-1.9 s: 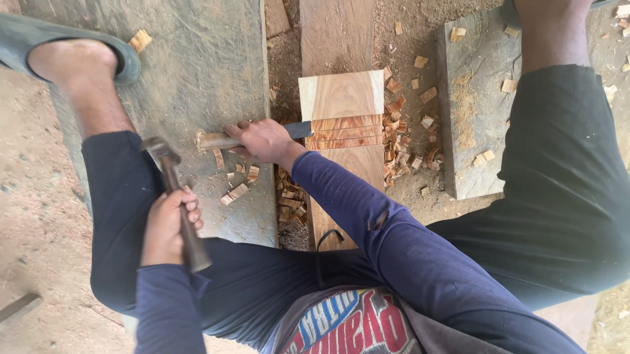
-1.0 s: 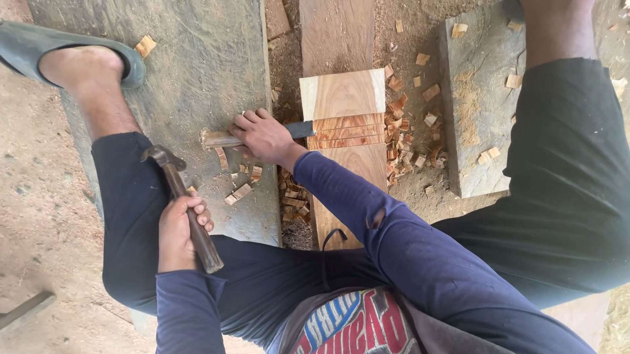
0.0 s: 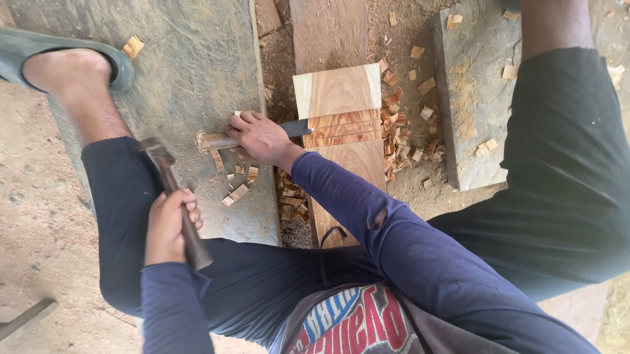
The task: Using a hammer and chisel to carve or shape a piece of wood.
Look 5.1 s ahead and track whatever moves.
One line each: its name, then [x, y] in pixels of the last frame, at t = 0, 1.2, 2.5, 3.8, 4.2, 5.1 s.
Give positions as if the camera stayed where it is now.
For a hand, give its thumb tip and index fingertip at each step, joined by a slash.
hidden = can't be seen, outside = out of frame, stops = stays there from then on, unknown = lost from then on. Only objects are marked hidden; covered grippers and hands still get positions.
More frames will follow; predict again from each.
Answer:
metal claw hammer: [175, 194] [163, 192] [193, 193] [177, 197] [194, 201] [187, 196]
left hand: [190, 195]/[188, 190] [179, 191]/[175, 189] [210, 193]/[204, 194] [192, 199]/[189, 193] [207, 204]/[202, 197] [203, 197]/[197, 196]
right hand: [235, 150]/[224, 125] [233, 148]/[224, 121] [239, 147]/[228, 121] [224, 167]/[218, 139] [231, 161]/[221, 135] [232, 160]/[223, 130]

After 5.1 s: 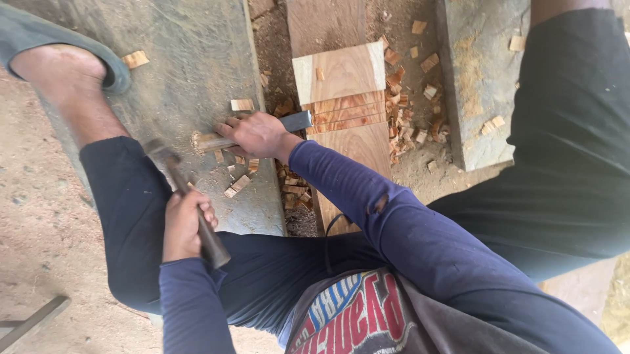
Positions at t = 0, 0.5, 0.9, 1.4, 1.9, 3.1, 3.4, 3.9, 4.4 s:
metal claw hammer: [187, 195] [183, 199] [202, 201] [206, 201] [210, 200] [196, 190] [207, 179] [206, 177] [153, 200]
wooden-handled chisel: [253, 132] [257, 135] [258, 135] [260, 136] [260, 132] [329, 94] [344, 107] [337, 106] [245, 143]
left hand: [203, 195]/[197, 194] [197, 201]/[192, 195] [216, 204]/[212, 202] [220, 199]/[218, 206] [227, 205]/[221, 205] [210, 194]/[206, 191] [223, 180]/[218, 178] [223, 180]/[216, 177] [179, 206]/[167, 197]
right hand: [230, 155]/[219, 125] [235, 154]/[223, 128] [239, 154]/[222, 123] [238, 149]/[225, 124] [239, 155]/[229, 130] [289, 122]/[306, 97] [314, 115]/[327, 89] [301, 114]/[318, 94] [220, 171]/[207, 142]

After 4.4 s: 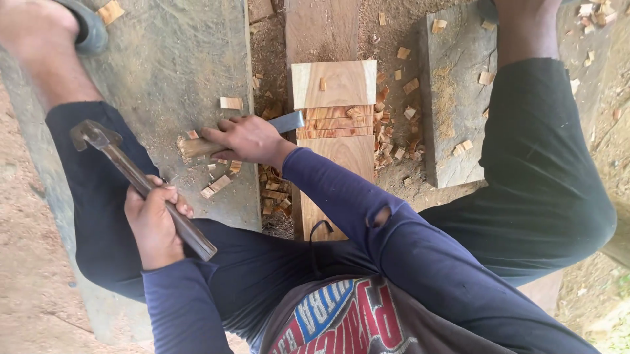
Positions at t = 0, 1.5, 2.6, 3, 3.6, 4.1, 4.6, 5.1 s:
metal claw hammer: [141, 183] [193, 180] [196, 179] [178, 182] [185, 180] [203, 179] [183, 175] [202, 173]
wooden-handled chisel: [242, 135] [252, 122] [256, 119] [259, 119] [261, 119] [263, 117] [358, 57] [358, 115]
left hand: [169, 192]/[156, 182] [208, 186]/[205, 181] [212, 188]/[207, 179] [192, 189]/[190, 182] [198, 187]/[197, 182] [220, 191]/[214, 183] [200, 181]/[194, 174] [220, 181]/[213, 174]
right hand: [213, 161]/[203, 130] [227, 138]/[223, 109] [233, 138]/[228, 112] [236, 136]/[231, 108] [239, 137]/[234, 110] [238, 133]/[236, 109] [318, 64]/[331, 45] [334, 105]/[339, 99]

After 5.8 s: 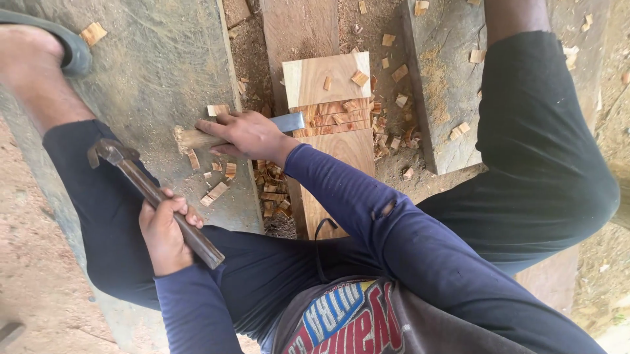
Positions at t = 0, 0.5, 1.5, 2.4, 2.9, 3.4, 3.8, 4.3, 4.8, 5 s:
metal claw hammer: [155, 197] [178, 194] [195, 194] [179, 187] [187, 197] [198, 197] [192, 187] [197, 199] [215, 190] [214, 191]
wooden-handled chisel: [241, 131] [248, 132] [253, 126] [258, 125] [263, 129] [264, 127] [264, 127] [313, 71] [337, 110] [341, 113]
left hand: [177, 201]/[169, 193] [196, 200]/[190, 191] [214, 201]/[207, 195] [197, 186]/[190, 188] [203, 206]/[198, 197] [213, 206]/[208, 198] [213, 191]/[207, 189] [213, 204]/[209, 198] [232, 195]/[226, 190] [232, 196]/[225, 190]
right hand: [210, 152]/[195, 120] [227, 153]/[207, 125] [236, 146]/[214, 117] [233, 145]/[218, 115] [238, 146]/[223, 119] [244, 149]/[227, 120] [241, 149]/[226, 120] [272, 89]/[287, 42] [318, 114]/[323, 101] [322, 120]/[325, 100]

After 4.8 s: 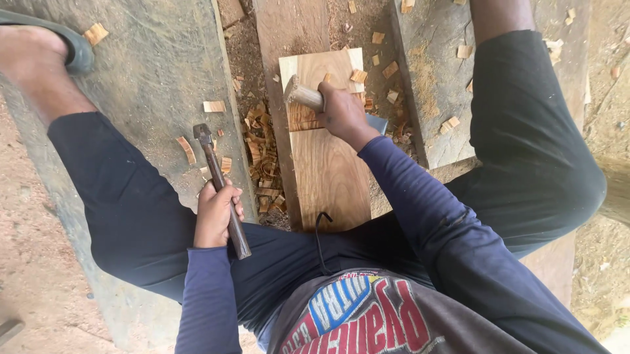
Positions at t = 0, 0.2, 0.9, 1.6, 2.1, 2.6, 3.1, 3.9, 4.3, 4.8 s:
metal claw hammer: [220, 184] [220, 185] [207, 177] [200, 177] [198, 179] [183, 169] [185, 175] [207, 176] [198, 176] [184, 162]
wooden-handled chisel: [338, 109] [341, 112] [299, 106] [258, 114] [263, 119] stops
left hand: [237, 189]/[231, 184] [236, 190]/[230, 184] [222, 180]/[218, 175] [213, 173]/[210, 180] [214, 181]/[210, 177] [202, 168]/[194, 168] [200, 176]/[195, 172] [225, 184]/[218, 179] [211, 180]/[208, 176] [204, 162]/[195, 160]
right hand: [320, 114]/[324, 101] [324, 118]/[327, 100] [271, 123]/[266, 98] [235, 135]/[223, 109] [241, 139]/[230, 113] [238, 134]/[229, 106] [239, 131]/[233, 106] [246, 132]/[234, 106] stops

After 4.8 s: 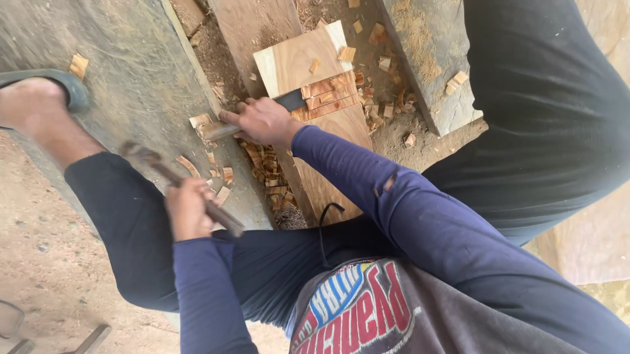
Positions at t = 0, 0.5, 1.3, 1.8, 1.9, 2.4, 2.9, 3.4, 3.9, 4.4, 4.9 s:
metal claw hammer: [180, 184] [192, 197] [268, 157] [146, 226] [123, 235] [185, 217] [192, 220] [187, 213] [162, 228] [183, 226] [192, 224]
wooden-handled chisel: [252, 116] [302, 16] [321, 44] [235, 147] [224, 149] [238, 136] [244, 138] [319, 52] [225, 148] [235, 140] [239, 140]
left hand: [200, 180]/[191, 179] [209, 196]/[202, 194] [282, 161]/[274, 158] [176, 217]/[155, 218] [161, 225]/[135, 228] [204, 214]/[194, 210] [208, 216]/[202, 211] [200, 206]/[194, 201] [164, 220]/[167, 216] [183, 214]/[189, 210] [188, 214]/[181, 200]
right hand: [236, 139]/[222, 114] [264, 27]/[273, 4] [298, 50]/[318, 31] [207, 180]/[201, 156] [202, 185]/[185, 158] [220, 165]/[205, 143] [229, 164]/[218, 139] [289, 63]/[302, 25] [201, 175]/[180, 150] [219, 166]/[197, 139] [222, 162]/[203, 139]

